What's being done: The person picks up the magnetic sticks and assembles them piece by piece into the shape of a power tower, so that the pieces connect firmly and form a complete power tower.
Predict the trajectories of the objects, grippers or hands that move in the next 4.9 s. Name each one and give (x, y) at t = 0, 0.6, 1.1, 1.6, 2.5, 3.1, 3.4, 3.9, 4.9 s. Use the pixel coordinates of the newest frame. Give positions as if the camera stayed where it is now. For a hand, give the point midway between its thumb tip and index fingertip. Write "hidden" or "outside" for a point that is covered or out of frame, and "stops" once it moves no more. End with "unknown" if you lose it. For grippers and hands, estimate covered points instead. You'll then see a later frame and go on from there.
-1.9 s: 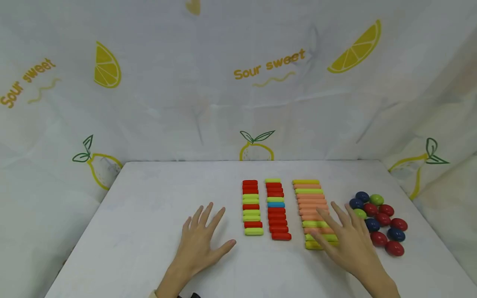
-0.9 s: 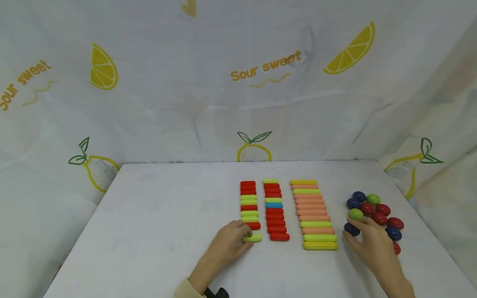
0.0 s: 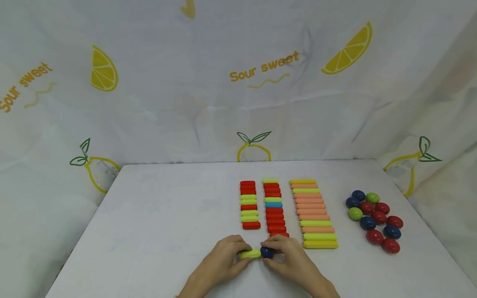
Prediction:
short lime magnetic stick: (250, 254) (247, 261) (240, 273) (236, 273) (233, 259) (223, 267) (223, 267) (236, 269) (234, 271)
dark blue magnetic ball: (267, 252) (259, 254) (240, 249) (218, 265) (222, 265) (223, 284) (223, 284) (247, 281) (249, 283)
red magnetic ball: (374, 237) (374, 237) (375, 236) (359, 229) (247, 250) (222, 242) (221, 242) (222, 249) (219, 258)
short red magnetic stick: (251, 225) (251, 225) (251, 225) (251, 225) (251, 225) (247, 226) (249, 231) (236, 245) (233, 249)
left hand: (259, 259) (267, 256) (249, 253) (237, 271) (246, 258) (232, 245) (233, 244) (233, 254) (237, 262)
right hand: (267, 257) (273, 249) (376, 236) (360, 232) (248, 252) (254, 231) (253, 235) (241, 248) (385, 243)

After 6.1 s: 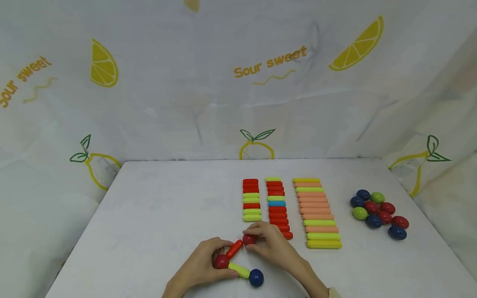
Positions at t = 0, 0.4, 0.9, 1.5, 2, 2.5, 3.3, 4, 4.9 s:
short lime magnetic stick: (238, 270) (240, 268) (239, 265) (238, 260) (239, 262) (239, 262) (240, 258) (240, 257) (238, 244)
dark blue magnetic ball: (256, 278) (257, 272) (256, 265) (256, 259) (257, 263) (257, 262) (257, 258) (257, 256) (255, 245)
red magnetic ball: (221, 262) (221, 262) (221, 262) (221, 259) (221, 259) (222, 260) (222, 257) (223, 255) (221, 244)
short red magnetic stick: (234, 249) (235, 249) (232, 249) (230, 245) (231, 245) (231, 244) (231, 242) (232, 240) (230, 230)
red magnetic ball: (249, 239) (246, 236) (241, 234) (238, 229) (241, 231) (238, 229) (238, 227) (239, 227) (237, 217)
short lime magnetic stick: (252, 218) (252, 218) (250, 219) (251, 230) (249, 244) (247, 245) (247, 242) (247, 240) (245, 229)
short lime magnetic stick: (252, 212) (252, 212) (252, 212) (252, 212) (252, 212) (251, 212) (241, 215) (239, 220) (237, 210)
short red magnetic stick: (252, 206) (252, 206) (252, 206) (252, 206) (252, 206) (252, 206) (252, 206) (251, 206) (251, 224)
left hand: (242, 261) (243, 260) (244, 252) (243, 248) (243, 247) (244, 249) (244, 246) (244, 245) (243, 237)
right hand: (249, 242) (245, 239) (251, 226) (253, 234) (249, 244) (252, 227) (245, 220) (254, 214) (254, 228)

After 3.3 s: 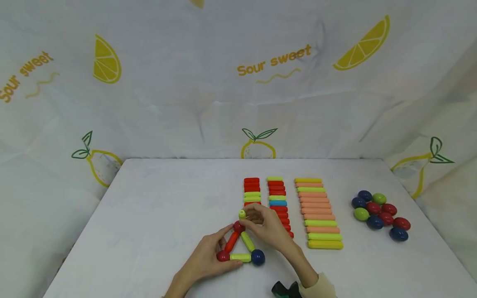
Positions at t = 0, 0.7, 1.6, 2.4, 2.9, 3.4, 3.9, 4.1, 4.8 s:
short lime magnetic stick: (241, 257) (241, 256) (239, 243) (239, 243) (241, 251) (245, 259) (247, 222) stops
dark blue magnetic ball: (258, 257) (258, 255) (256, 244) (254, 245) (257, 245) (259, 248) (242, 209) stops
red magnetic ball: (223, 256) (224, 254) (222, 243) (223, 244) (225, 258) (231, 271) (254, 237) stops
short red magnetic stick: (232, 241) (232, 239) (231, 229) (231, 230) (228, 243) (230, 253) (239, 235) stops
red magnetic ball: (239, 226) (240, 226) (239, 216) (238, 216) (231, 224) (229, 233) (222, 233) stops
short lime magnetic stick: (248, 242) (248, 239) (246, 228) (246, 229) (243, 233) (244, 240) (233, 219) stops
short lime magnetic stick: (242, 214) (240, 219) (239, 209) (238, 209) (230, 216) (227, 225) (221, 225) stops
short red magnetic stick: (251, 204) (252, 206) (253, 223) (256, 235) (255, 238) (258, 243) (242, 202) stops
short lime magnetic stick: (253, 199) (253, 199) (253, 199) (253, 199) (248, 201) (253, 211) (259, 203) (254, 219) (254, 228)
left hand: (245, 246) (245, 244) (244, 236) (244, 236) (238, 226) (239, 235) (233, 232) (235, 233) (235, 235)
right hand: (246, 219) (255, 213) (255, 227) (259, 240) (254, 208) (256, 213) (262, 206) (257, 222) (257, 233)

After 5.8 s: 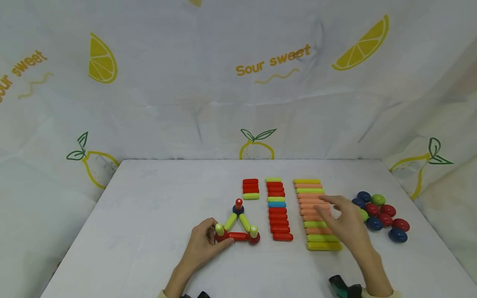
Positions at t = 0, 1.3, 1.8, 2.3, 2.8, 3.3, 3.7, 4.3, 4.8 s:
green magnetic ball: (363, 215) (247, 196) (239, 199) stops
dark blue magnetic ball: (358, 204) (358, 204) (358, 204) (358, 204) (348, 183) (341, 179) (277, 199) (252, 225) (253, 224)
right hand: (322, 206) (248, 200) (238, 203) (277, 173) (351, 178) (344, 180) (284, 200) (253, 232) (323, 174)

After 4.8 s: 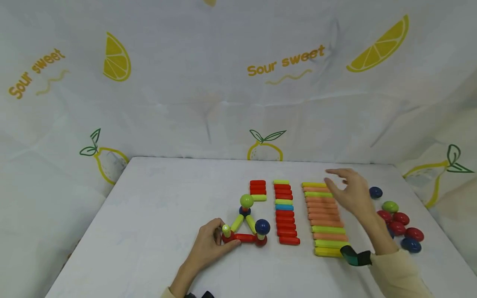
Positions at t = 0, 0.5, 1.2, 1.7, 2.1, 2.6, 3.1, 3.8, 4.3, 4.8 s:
dark blue magnetic ball: (376, 193) (368, 194) (287, 179) (231, 221) (226, 227) stops
long yellow magnetic stick: (329, 252) (329, 252) (329, 252) (329, 252) (329, 252) (329, 252) (327, 251) (321, 249) (269, 205) (238, 218)
left hand: (239, 241) (240, 240) (241, 238) (234, 233) (233, 234) (235, 233) (235, 234) (237, 234) (234, 231) (234, 229)
right hand: (333, 178) (375, 196) (286, 183) (231, 224) (226, 231) (243, 226) (318, 251) (326, 256) (272, 210) (242, 223)

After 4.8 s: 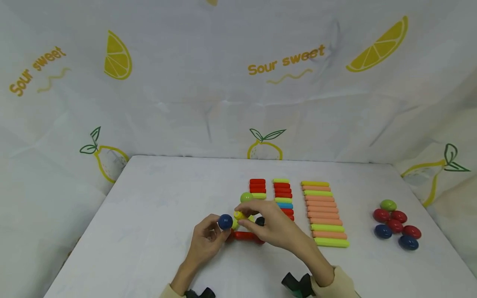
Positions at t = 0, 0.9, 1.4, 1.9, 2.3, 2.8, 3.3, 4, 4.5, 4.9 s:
short lime magnetic stick: (251, 219) (253, 226) (254, 230) (252, 233) (251, 236) (252, 241) (249, 241) stops
dark blue magnetic ball: (245, 209) (243, 209) (254, 220) (260, 222) (261, 226) (268, 238) (265, 241) hidden hidden hidden
red magnetic ball: (260, 241) (256, 250) (254, 255) (243, 251) (240, 250) (236, 247) (230, 243) hidden hidden (234, 244)
short red magnetic stick: (244, 236) (240, 237) (238, 243) hidden hidden hidden hidden hidden hidden hidden
red magnetic ball: (229, 236) hidden hidden hidden hidden (246, 216) stops
short lime magnetic stick: (235, 224) (240, 224) (243, 224) (245, 221) (246, 221) (254, 225) hidden hidden hidden hidden
short red magnetic stick: (246, 207) (246, 207) (253, 214) (259, 221) (260, 224) (266, 234) hidden hidden hidden hidden
short lime magnetic stick: hidden hidden hidden (242, 248) (239, 249) (236, 244) (231, 240) stops
green magnetic ball: (247, 198) (247, 199) (256, 210) (259, 212) (260, 215) (266, 224) (265, 225) (263, 227) hidden hidden
dark blue magnetic ball: (260, 222) (258, 236) (256, 244) (241, 238) (239, 239) (235, 234) (230, 231) stops
dark blue magnetic ball: (225, 222) (227, 222) (224, 221) (227, 206) (228, 204) (242, 200) (243, 197) (244, 199) stops
long yellow magnetic stick: (239, 215) (239, 227) (239, 236) (233, 223) (233, 222) (240, 219) (237, 224) (240, 215) stops
long lime magnetic stick: (332, 243) (332, 243) (332, 243) (326, 242) (323, 246) (276, 207) (238, 212) (246, 231) (248, 231) (250, 232)
left hand: (235, 227) (237, 229) (238, 234) (236, 229) (244, 231) (246, 238) (241, 234) (240, 238) (242, 239) (246, 239)
right hand: (242, 220) (240, 230) (266, 217) (318, 243) (321, 251) (278, 213) (241, 218) (246, 236) stops

